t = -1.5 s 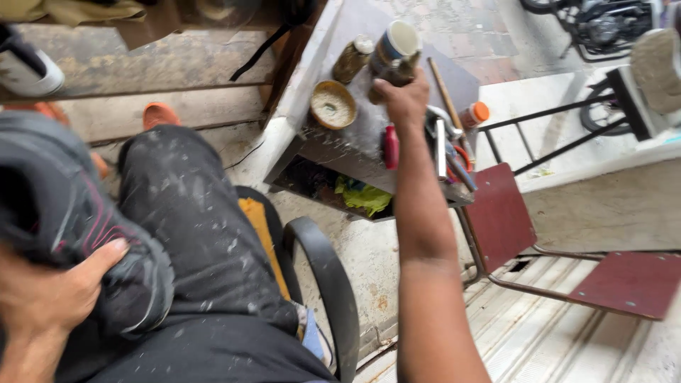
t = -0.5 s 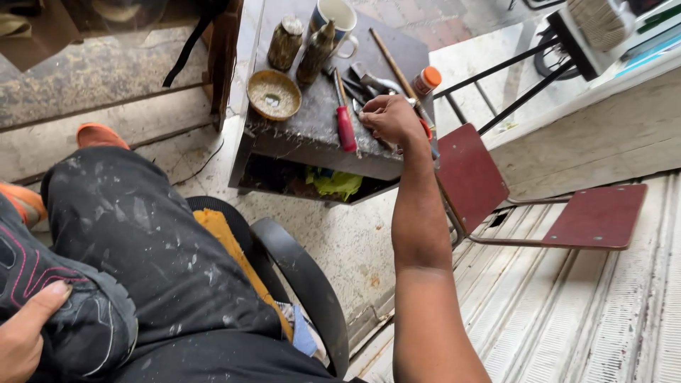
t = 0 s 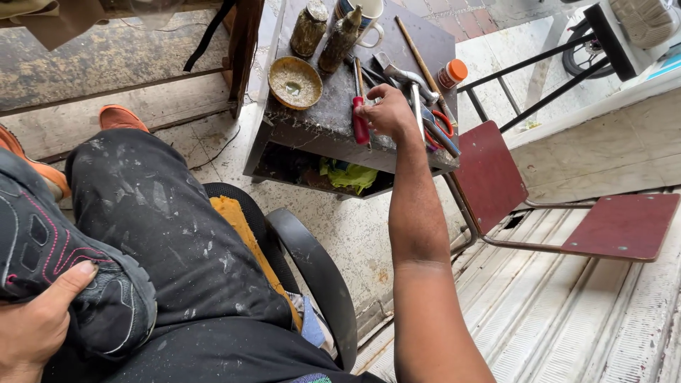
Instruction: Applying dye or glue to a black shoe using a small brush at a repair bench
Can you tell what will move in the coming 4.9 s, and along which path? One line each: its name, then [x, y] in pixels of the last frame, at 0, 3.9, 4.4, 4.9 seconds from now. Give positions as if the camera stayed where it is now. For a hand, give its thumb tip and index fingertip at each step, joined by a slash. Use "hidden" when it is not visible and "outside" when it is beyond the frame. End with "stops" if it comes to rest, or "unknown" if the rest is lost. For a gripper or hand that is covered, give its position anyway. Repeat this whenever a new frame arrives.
black sneaker with pink stitching: [64, 261] [53, 248] [49, 258] [56, 258]
left hand: [85, 258]/[64, 239] [98, 270]/outside [95, 276]/outside [95, 278]/outside

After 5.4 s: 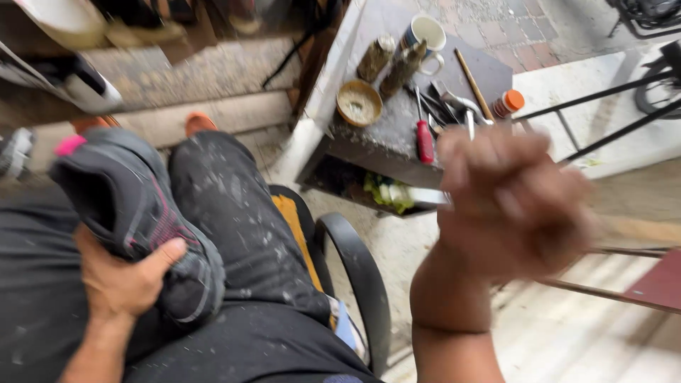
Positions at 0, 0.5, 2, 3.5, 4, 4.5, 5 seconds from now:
black sneaker with pink stitching: [144, 218] [173, 155] [229, 138] [213, 149] [213, 131] [225, 124] [222, 122]
small wooden-handled brush: hidden [411, 87] [282, 168] [402, 98] [414, 109] [287, 144] [287, 151]
left hand: [177, 244]/[101, 222] [205, 190]/[125, 152] [240, 178]/[178, 128] [237, 185]/[167, 137] [228, 165]/[167, 105] [234, 167]/[174, 103] [231, 168]/[177, 104]
right hand: [573, 210]/[524, 216] [380, 99]/[375, 96] [250, 183]/[251, 183] [373, 102]/[373, 100] [377, 110]/[384, 105] [253, 164]/[249, 160] [249, 166]/[249, 164]

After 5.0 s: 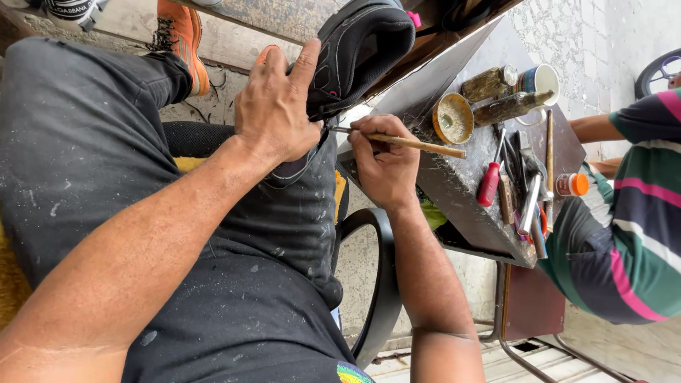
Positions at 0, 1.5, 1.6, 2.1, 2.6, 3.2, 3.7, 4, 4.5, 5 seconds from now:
black sneaker with pink stitching: [340, 80] [337, 86] [335, 86] [324, 82] [309, 89] [307, 87] [304, 92] [302, 93] [301, 93] [310, 95]
small wooden-handled brush: [399, 140] [376, 136] [374, 141] [371, 148] [361, 169] [502, 131] [500, 158] [402, 174] [379, 178] [368, 186]
left hand: [321, 127]/[312, 42] [316, 130]/[311, 48] [316, 130]/[310, 49] [319, 126]/[299, 42] [316, 118]/[279, 39] [307, 135]/[265, 61] [307, 130]/[268, 56] [307, 129]/[263, 55] [307, 129]/[263, 54] [312, 136]/[272, 55]
right hand: [353, 136]/[358, 135] [327, 156]/[336, 148] [325, 159]/[335, 152] [322, 168]/[333, 161] [314, 188]/[326, 184] [472, 126]/[478, 124] [468, 148]/[479, 149] [356, 178]/[373, 171] [339, 177]/[354, 172] [325, 181]/[334, 179]

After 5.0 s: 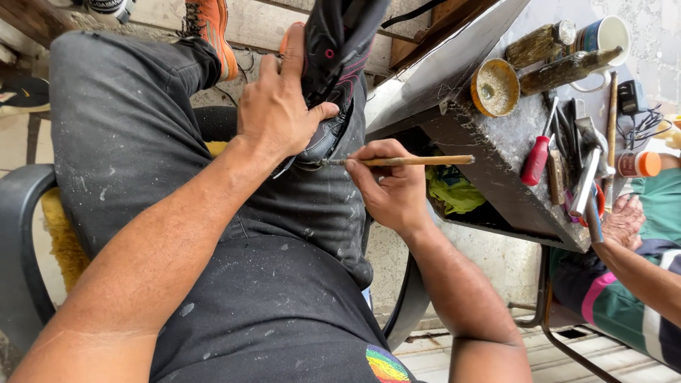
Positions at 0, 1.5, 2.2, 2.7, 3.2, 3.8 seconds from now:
black sneaker with pink stitching: [335, 66] [340, 65] [326, 64] [282, 45] [292, 39] [299, 56]
small wooden-handled brush: [398, 162] [395, 150] [398, 163] [564, 151] [547, 98] [417, 153]
left hand: [339, 111]/[294, 24] [339, 108]/[299, 22] [332, 101]/[286, 25] [306, 80]/[268, 53] [304, 93]/[260, 54] [308, 95]/[256, 44]
right hand: [351, 158]/[361, 155] [361, 121]/[369, 130] [342, 157]/[355, 162] [507, 126]/[518, 137] [518, 91]/[522, 89] [371, 150]/[378, 152]

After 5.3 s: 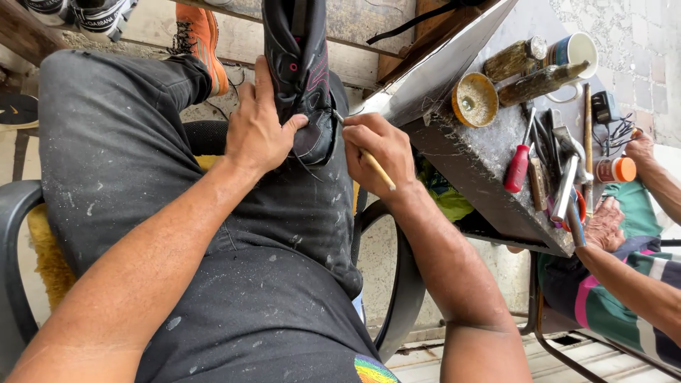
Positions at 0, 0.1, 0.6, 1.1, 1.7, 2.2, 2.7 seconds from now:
small wooden-handled brush: [366, 155] [363, 153] [367, 147] [388, 143] [365, 175] [372, 182] [381, 173]
right hand: [348, 131]/[343, 139] [346, 130]/[341, 137] [347, 124]/[344, 131] [361, 132]/[364, 139] [327, 169]/[336, 171] [336, 166]/[347, 175] [340, 168]/[343, 177]

